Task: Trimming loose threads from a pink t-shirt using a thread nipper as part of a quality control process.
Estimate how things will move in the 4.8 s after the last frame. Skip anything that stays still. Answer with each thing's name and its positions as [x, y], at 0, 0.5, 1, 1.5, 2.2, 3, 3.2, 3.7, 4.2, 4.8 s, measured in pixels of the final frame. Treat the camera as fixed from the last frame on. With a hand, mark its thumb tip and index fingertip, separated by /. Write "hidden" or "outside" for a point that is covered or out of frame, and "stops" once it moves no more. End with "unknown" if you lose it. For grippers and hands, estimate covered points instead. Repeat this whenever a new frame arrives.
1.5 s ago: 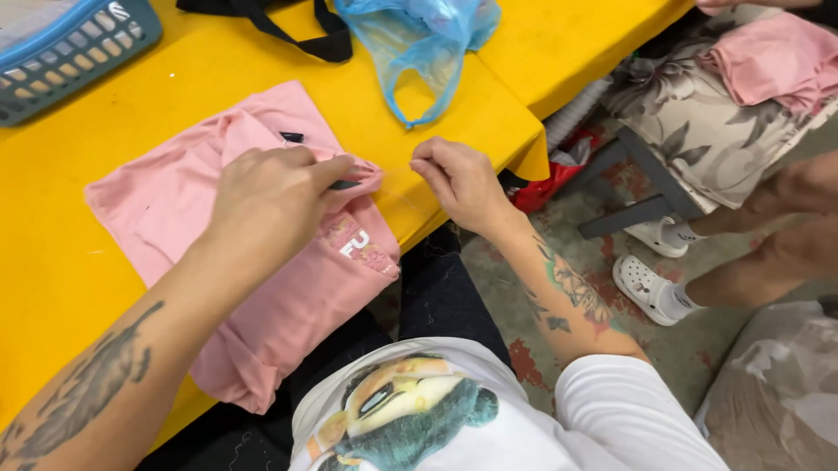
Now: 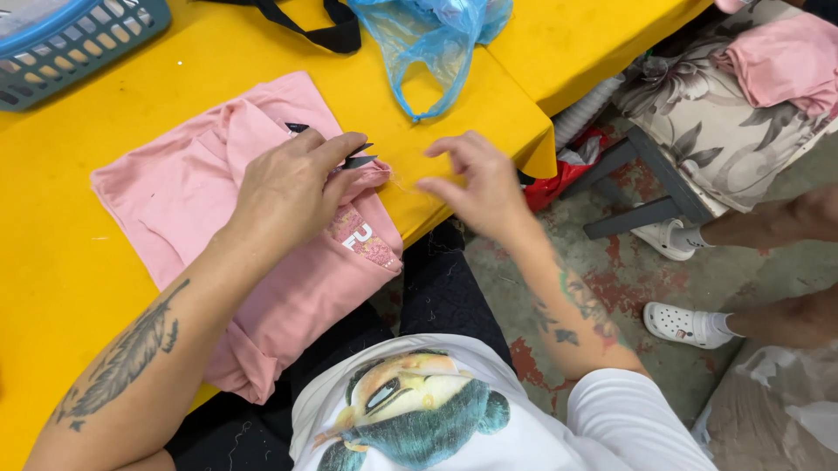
thread nipper with black blades: [346, 158] [338, 199] [305, 148] [319, 117] [320, 134] [293, 144] [280, 146] [293, 155] [334, 196] [332, 203]
small pink fabric piece: [343, 177] [311, 163] [335, 157] [350, 142] [341, 158] [335, 162] [332, 163] [331, 163] [313, 155] [310, 156]
left hand: [360, 172]/[360, 140] [363, 200]/[369, 174] [344, 142]/[340, 143] [344, 114]/[338, 100] [327, 134]/[333, 126] [313, 146]/[313, 145] [307, 150]/[310, 144] [324, 165]/[301, 121] [341, 212]/[333, 177] [342, 217]/[333, 182]
right hand: [418, 178]/[428, 154] [370, 188]/[364, 158] [339, 174]/[356, 153] [381, 128]/[372, 125] [380, 136]/[370, 138] [377, 147]/[360, 150] [371, 154]/[353, 157] [354, 157]/[350, 148] [354, 184]/[351, 176] [349, 191]/[349, 187]

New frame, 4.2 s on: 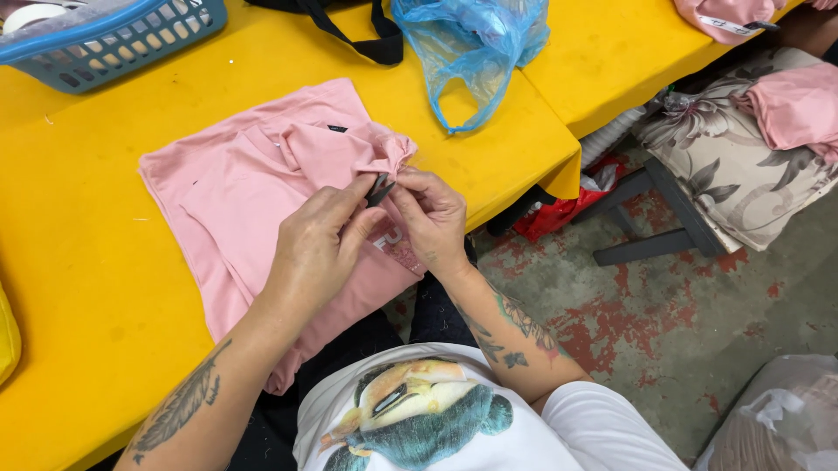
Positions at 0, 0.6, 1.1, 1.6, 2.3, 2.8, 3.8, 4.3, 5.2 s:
thread nipper with black blades: [375, 195] [373, 201] [371, 202] [329, 187] [322, 187] [352, 210] [354, 209] [330, 199] [313, 184]
small pink fabric piece: [356, 154] [353, 155] [353, 155] [355, 159] [352, 160] [339, 162] stops
left hand: [380, 210]/[376, 176] [382, 215]/[375, 181] [378, 214]/[377, 189] [367, 203]/[352, 162] [347, 180]/[351, 173] [361, 222]/[355, 193] [360, 224]/[358, 195] [355, 196]/[357, 180] [348, 198]/[317, 146]
right hand: [391, 185]/[390, 178] [387, 191]/[388, 188] [387, 192]/[386, 192] [382, 197]/[382, 196] [375, 191]/[373, 190] [372, 196]/[370, 187] [374, 202]/[373, 195] [368, 203]/[366, 198] [371, 189]/[365, 190]

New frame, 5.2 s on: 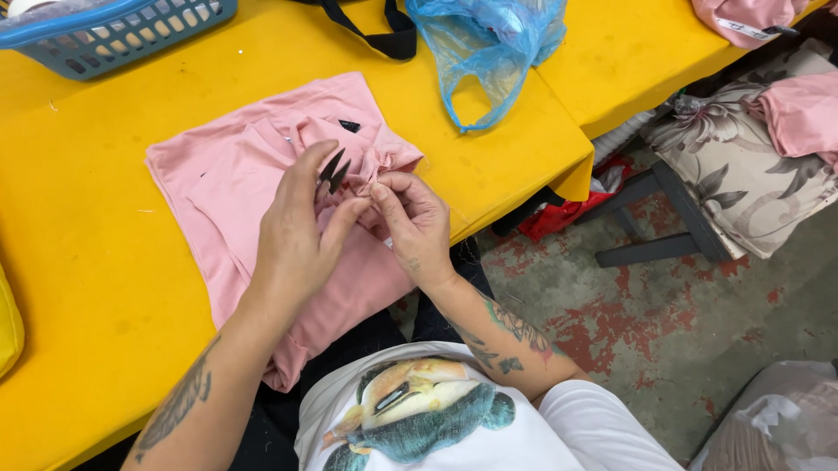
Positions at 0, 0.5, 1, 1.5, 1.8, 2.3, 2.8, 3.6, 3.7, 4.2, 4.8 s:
thread nipper with black blades: [326, 181] [352, 208] [322, 207] [333, 207] [314, 189] [361, 205] [362, 206] [359, 210] [359, 210] [359, 212] [292, 197]
small pink fabric piece: [354, 161] [348, 161] [351, 160] [349, 161] [347, 163] [349, 161] [349, 162] [349, 163] [349, 163] [347, 166] [354, 181]
left hand: [362, 195]/[332, 142] [361, 221]/[350, 195] [362, 218]/[335, 170] [357, 202]/[356, 189] [352, 196]/[319, 153] [366, 221]/[360, 194] [362, 219]/[361, 197] [360, 226]/[357, 201] [359, 225]/[356, 201] [359, 224]/[360, 205] [323, 181]/[328, 176]
right hand: [383, 186]/[377, 187] [376, 194]/[371, 191] [374, 199]/[369, 204] [374, 188]/[370, 196] [387, 188]/[380, 188] [380, 194]/[373, 193] [372, 196]/[369, 205] [375, 204]/[377, 214] [374, 205]/[378, 211] [369, 211]/[366, 215] [390, 198]/[382, 209]

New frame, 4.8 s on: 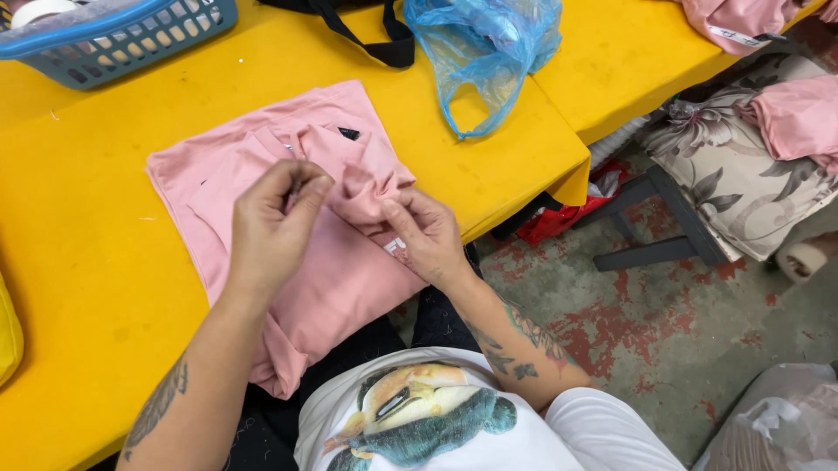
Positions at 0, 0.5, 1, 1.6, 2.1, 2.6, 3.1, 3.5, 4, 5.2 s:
thread nipper with black blades: [289, 199] [275, 55] [264, 75] hidden hidden hidden hidden hidden hidden hidden
small pink fabric piece: [351, 183] [351, 142] [606, 131] [724, 211] [685, 218] [726, 246] outside [746, 292] [678, 259] [683, 249]
left hand: [320, 183]/[325, 178] [330, 66]/[320, 71] [609, 86]/[632, 40] [790, 150]/[789, 172] [664, 111]/[674, 107] outside/[525, 12] [612, 241]/[609, 248] [729, 317]/[758, 260] [705, 228]/[710, 238] [669, 214]/[679, 214]
right hand: [388, 199]/[379, 211] [398, 107]/[394, 115] [643, 55]/[619, 73] [734, 196]/[743, 225] [689, 234]/[717, 264] [798, 245]/[725, 254] outside [770, 273]/[754, 272] [683, 268]/[668, 257] [757, 228]/[721, 234]

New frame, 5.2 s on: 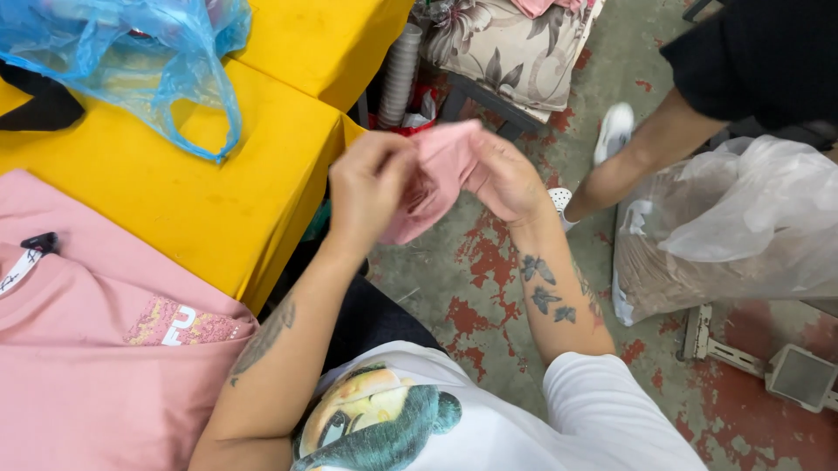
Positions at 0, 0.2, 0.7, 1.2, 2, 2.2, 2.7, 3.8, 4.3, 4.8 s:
small pink fabric piece: [432, 177] [427, 169] [428, 174] [438, 176] [444, 168] [443, 169] [434, 161] [430, 151] [428, 148] [435, 153]
left hand: [406, 150]/[411, 147] [360, 136]/[364, 135] [387, 109]/[393, 113] [413, 126]/[420, 129] [444, 159]/[448, 153] [444, 162]/[447, 150] [409, 161]/[410, 157] [415, 166]/[414, 163] [419, 166]/[422, 162] [356, 148]/[354, 146]
right hand: [471, 127]/[449, 147] [485, 130]/[476, 146] [461, 167]/[438, 160] [460, 174]/[437, 175] [459, 154]/[435, 165] [455, 158]/[433, 172] [463, 145]/[432, 138] [435, 163]/[452, 130] [430, 164]/[454, 132] [469, 133]/[467, 126]

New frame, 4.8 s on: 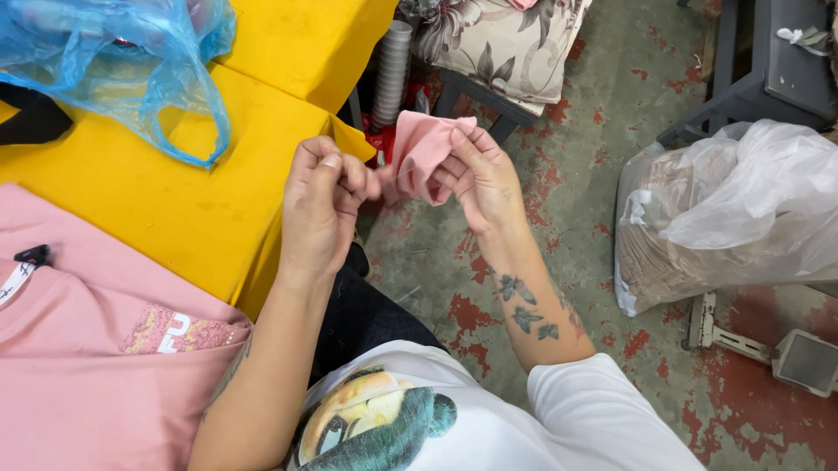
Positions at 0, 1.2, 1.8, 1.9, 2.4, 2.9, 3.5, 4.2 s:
small pink fabric piece: [422, 156] [419, 154] [414, 155] [416, 155] [449, 74] [435, 106] [443, 57] [418, 46]
left hand: [339, 156]/[337, 154] [407, 158]/[410, 152] [367, 152]/[365, 152] [338, 148]/[340, 143] [351, 228]/[352, 228] [419, 139]/[415, 143] [370, 240]/[373, 243] [410, 125]/[407, 119]
right hand: [454, 135]/[452, 128] [433, 142]/[443, 139] [442, 139]/[451, 137] [465, 129]/[466, 126] [526, 42]/[497, 42] [483, 77]/[460, 74] outside outside

